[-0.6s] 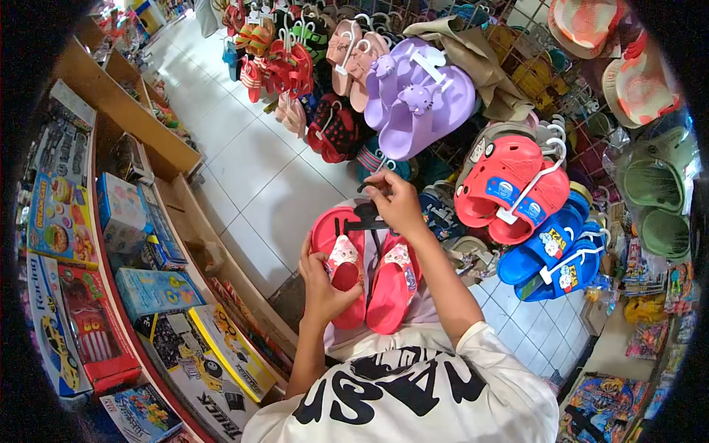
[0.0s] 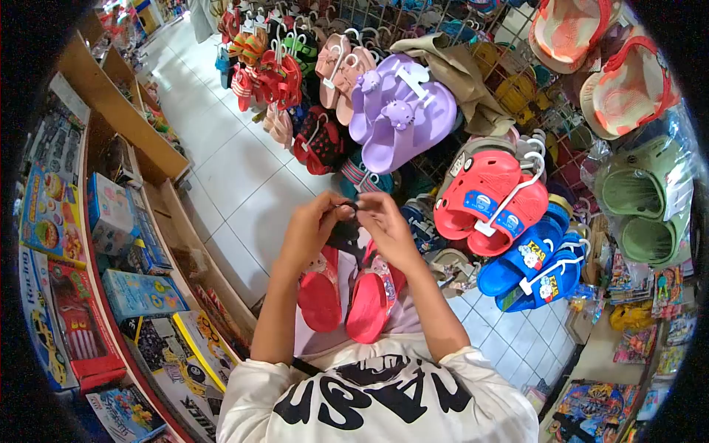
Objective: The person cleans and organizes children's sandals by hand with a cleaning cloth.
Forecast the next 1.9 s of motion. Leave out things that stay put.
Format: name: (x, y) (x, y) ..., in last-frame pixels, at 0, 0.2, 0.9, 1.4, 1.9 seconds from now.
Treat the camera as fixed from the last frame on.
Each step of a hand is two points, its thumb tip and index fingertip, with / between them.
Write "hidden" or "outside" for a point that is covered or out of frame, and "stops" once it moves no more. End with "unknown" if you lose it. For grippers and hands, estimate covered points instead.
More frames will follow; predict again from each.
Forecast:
pair of pink children's sandals with black hanger: (347, 279) (348, 273) (348, 263) (335, 184) (356, 198)
left hand: (346, 211)/(344, 201) (328, 207)/(325, 203) (327, 198)/(321, 199) (334, 189)/(333, 184) (360, 196)/(358, 192)
right hand: (355, 219)/(360, 202) (383, 286)/(383, 255) (381, 287)/(373, 263) (407, 284)/(407, 265) (431, 234)/(434, 228)

